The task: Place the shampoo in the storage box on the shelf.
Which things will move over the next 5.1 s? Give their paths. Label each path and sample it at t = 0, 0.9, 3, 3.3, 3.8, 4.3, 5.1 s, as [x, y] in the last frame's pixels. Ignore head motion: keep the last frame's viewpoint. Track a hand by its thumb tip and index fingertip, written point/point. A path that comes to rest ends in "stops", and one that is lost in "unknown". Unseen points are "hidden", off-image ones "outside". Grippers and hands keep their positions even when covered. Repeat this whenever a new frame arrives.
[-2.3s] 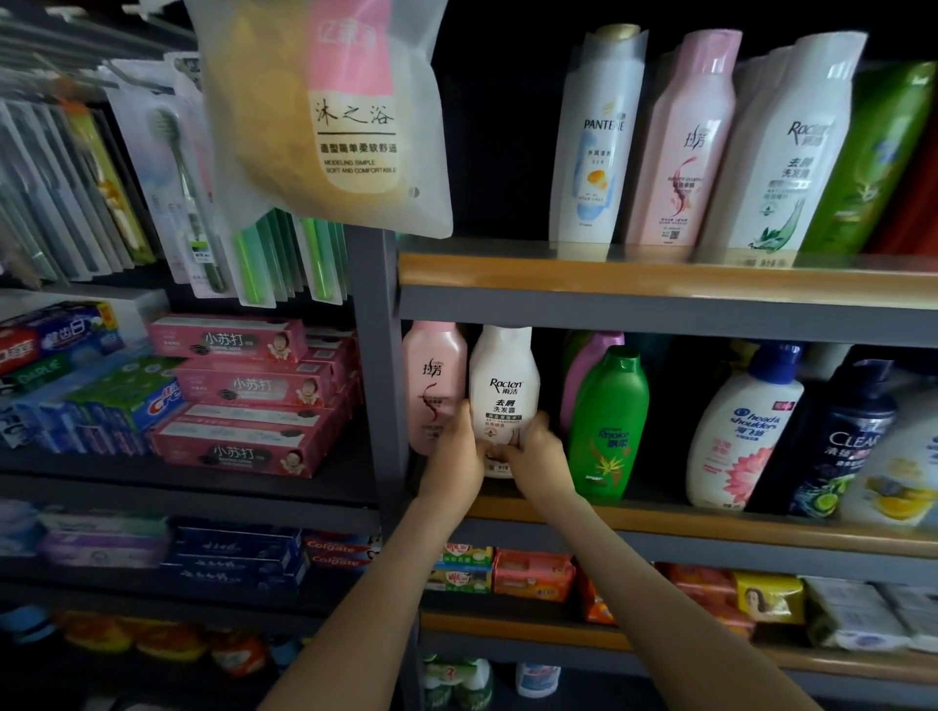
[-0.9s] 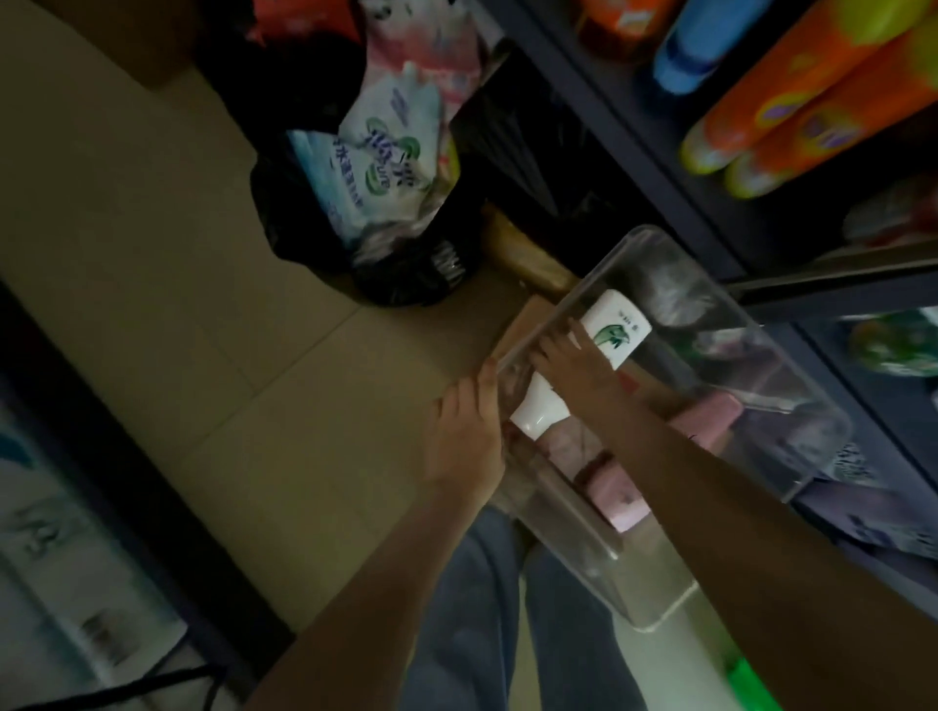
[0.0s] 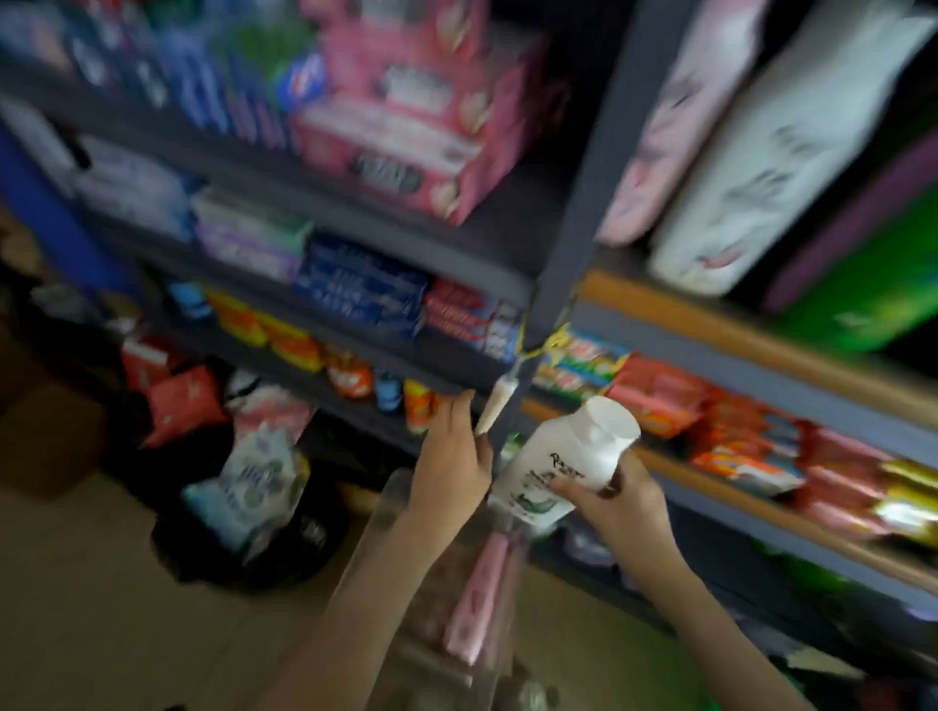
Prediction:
white Racien shampoo bottle with green leaf: [561, 466] [778, 230] hidden hidden [772, 219] stops
beige shampoo bottle: hidden hidden [402, 628] [425, 603] [491, 460] [768, 316] hidden
left hand: [484, 430]/[470, 386] [610, 206]/[562, 146] [388, 637]/[381, 611] [400, 613]/[388, 597] [479, 485]/[478, 422] [695, 372]/[753, 269] unknown
right hand: [556, 485]/[582, 450] [759, 257]/[804, 217] [421, 659]/[409, 620] [424, 624]/[426, 597] [488, 467]/[493, 435] [736, 373]/[803, 297] unknown

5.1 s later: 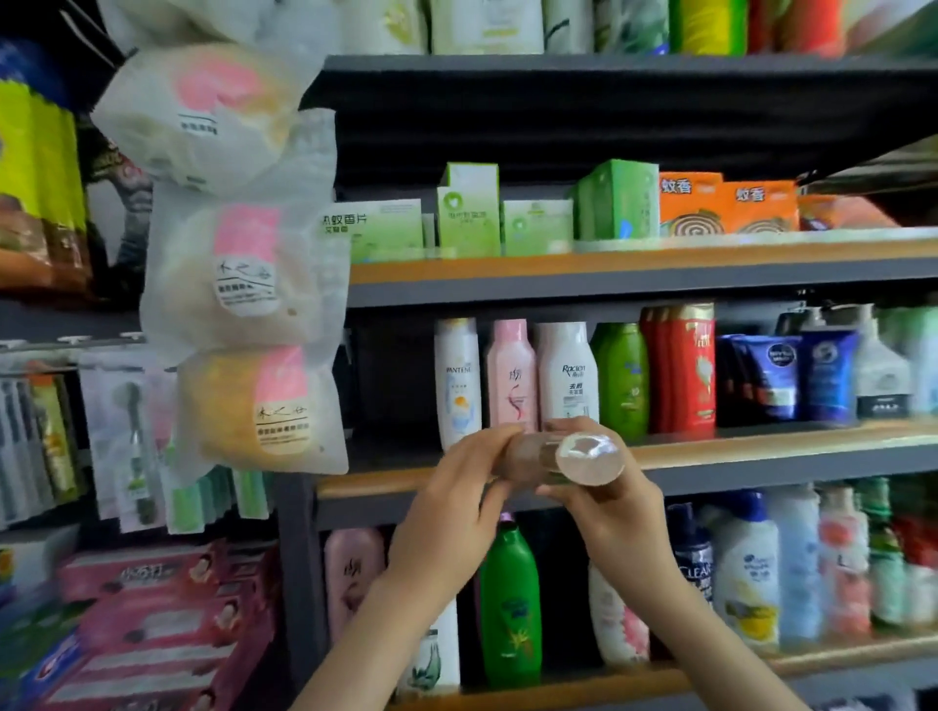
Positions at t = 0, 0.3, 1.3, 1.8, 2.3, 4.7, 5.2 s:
beige shampoo bottle: [557, 457] [535, 385] [513, 386] stops
pink shampoo bottle: outside outside outside outside outside [426, 647] [407, 646]
left hand: [509, 478]/[526, 425] [527, 415]/[509, 371] [507, 422]/[480, 426] outside outside [322, 698]/[327, 644] outside/[295, 650]
right hand: [542, 483]/[554, 422] [610, 411]/[631, 363] [573, 432]/[603, 392] outside outside [375, 696]/[398, 658] [349, 681]/[375, 645]

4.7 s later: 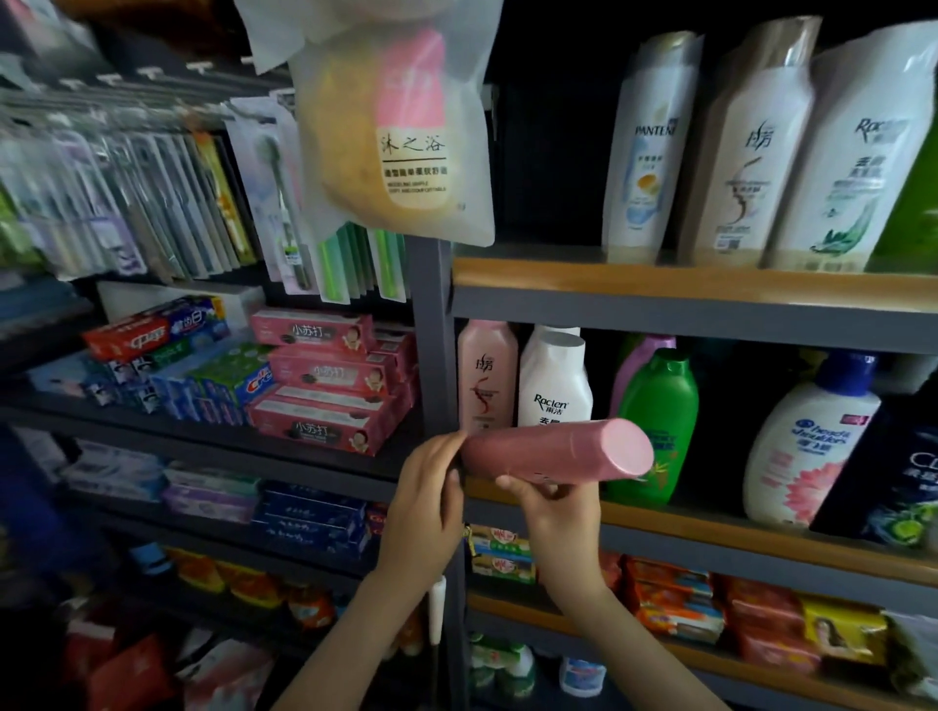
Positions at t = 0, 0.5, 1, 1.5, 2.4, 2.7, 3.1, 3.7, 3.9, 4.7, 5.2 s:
pink shampoo bottle: [554, 452] [509, 445] [489, 415] [484, 398] [483, 393] [486, 394] stops
left hand: [452, 466]/[458, 425] [417, 466]/[428, 422] [427, 453]/[422, 402] [458, 427]/[423, 376] [476, 433]/[445, 392] [475, 435]/[448, 393] [478, 443]/[437, 396] [480, 489]/[441, 414] [490, 477]/[476, 413] [526, 478]/[521, 418] [533, 497]/[531, 417]
right hand: [500, 479]/[525, 455] [476, 460]/[504, 437] [468, 459]/[499, 422] [480, 436]/[504, 409] [496, 455]/[508, 412] [495, 472]/[510, 420] [496, 469]/[512, 417] [497, 478]/[506, 428] [535, 462]/[547, 429] [560, 461]/[594, 411] [566, 459]/[590, 413]

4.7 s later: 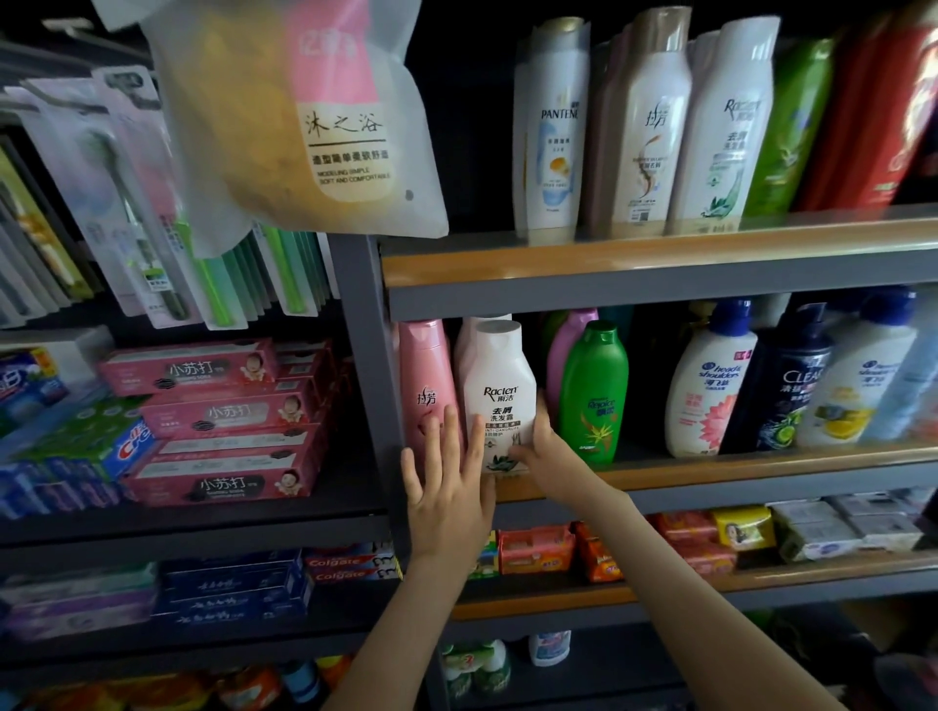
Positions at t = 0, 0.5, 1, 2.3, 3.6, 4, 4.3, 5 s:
white Racien shampoo bottle with green leaf: [500, 399] [499, 399] [497, 370] stops
white Pantene bottle with blue label: [555, 133] [555, 133] [555, 133] [563, 132] [582, 129] [572, 135] stops
white Pantene bottle with gold label: hidden hidden hidden hidden hidden hidden [538, 99] [530, 138]
left hand: [486, 474]/[470, 415] [496, 490]/[482, 411] [620, 295]/[583, 215] [577, 175]/[550, 37] [611, 166]/[536, 4] [601, 126]/[494, 49] [583, 160]/[572, 136] [525, 119]/[494, 89]
right hand: [512, 449]/[532, 393] [520, 445]/[532, 396] [693, 274]/[726, 210] [592, 194]/[685, 60] [608, 165]/[652, 44] [606, 138]/[638, 40] [584, 130]/[615, 46] [596, 120]/[631, 33]

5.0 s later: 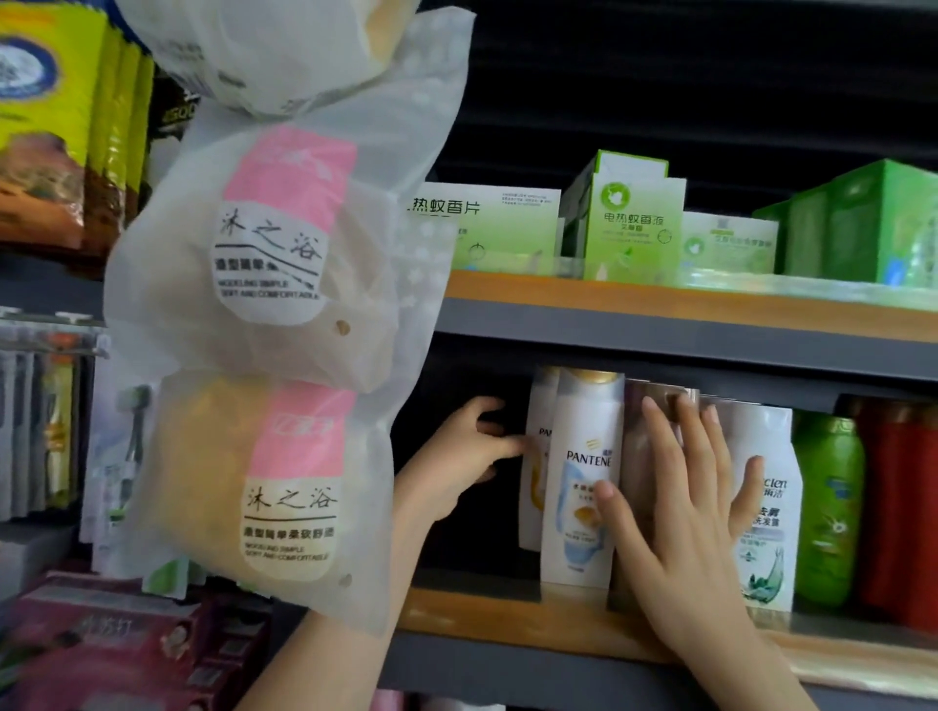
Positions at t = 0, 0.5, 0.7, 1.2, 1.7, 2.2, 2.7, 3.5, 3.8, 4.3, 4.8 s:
red shampoo bottle with gold cap: [917, 520] [917, 520] [917, 520] [917, 520] [917, 520] [917, 520] [917, 520] [917, 520] [917, 520] outside outside
left hand: [536, 438]/[511, 398] [558, 459]/[557, 440] [557, 462]/[558, 449] [555, 461]/[560, 458] [630, 487]/[546, 425] [630, 521]/[559, 443] [674, 545]/[630, 429] [804, 570]/[755, 451] [907, 583]/[849, 473] [923, 551]/[877, 450] [820, 518]/[810, 424]
right hand: [603, 479]/[640, 400] [564, 496]/[614, 400] [565, 496]/[613, 403] [568, 497]/[617, 406] [685, 498]/[785, 424] [715, 541]/[703, 475] [707, 562]/[705, 473] [848, 533]/[896, 450] outside outside/[906, 492] [843, 480]/[843, 420]

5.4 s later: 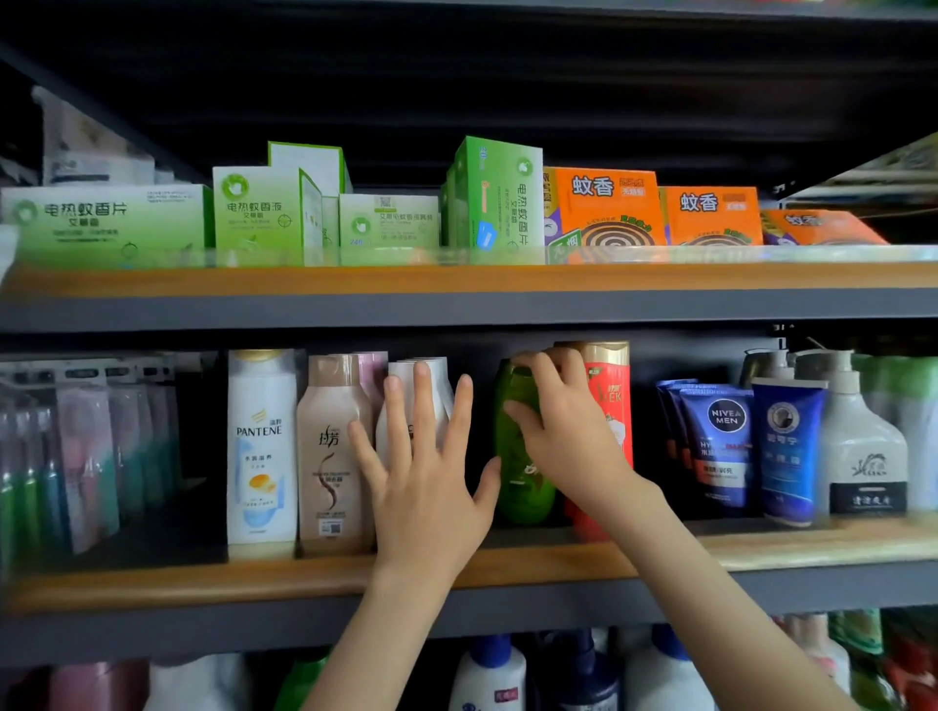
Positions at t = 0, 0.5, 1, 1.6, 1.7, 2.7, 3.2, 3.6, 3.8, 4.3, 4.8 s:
red shampoo bottle with gold cap: [602, 425] [602, 425] [602, 425] [601, 436] [600, 436] [618, 439] [639, 439] [666, 433] [669, 432] [667, 424] [658, 425]
left hand: [483, 456]/[452, 378] [484, 447]/[456, 374] [506, 459]/[480, 391] [525, 478]/[517, 388] [524, 480]/[516, 395] [541, 460]/[531, 398] [640, 449]/[565, 368] [667, 452]/[598, 357] [664, 452]/[604, 354] [665, 452]/[605, 351] [674, 453]/[598, 359]
right hand: [508, 399]/[511, 354] [502, 399]/[498, 342] [538, 431]/[524, 355] [567, 453]/[594, 398] [567, 454]/[589, 406] [604, 458]/[594, 403] [624, 410]/[608, 403] [624, 413]/[614, 395] [613, 404]/[605, 396] [586, 427]/[567, 411] [578, 426]/[557, 422]

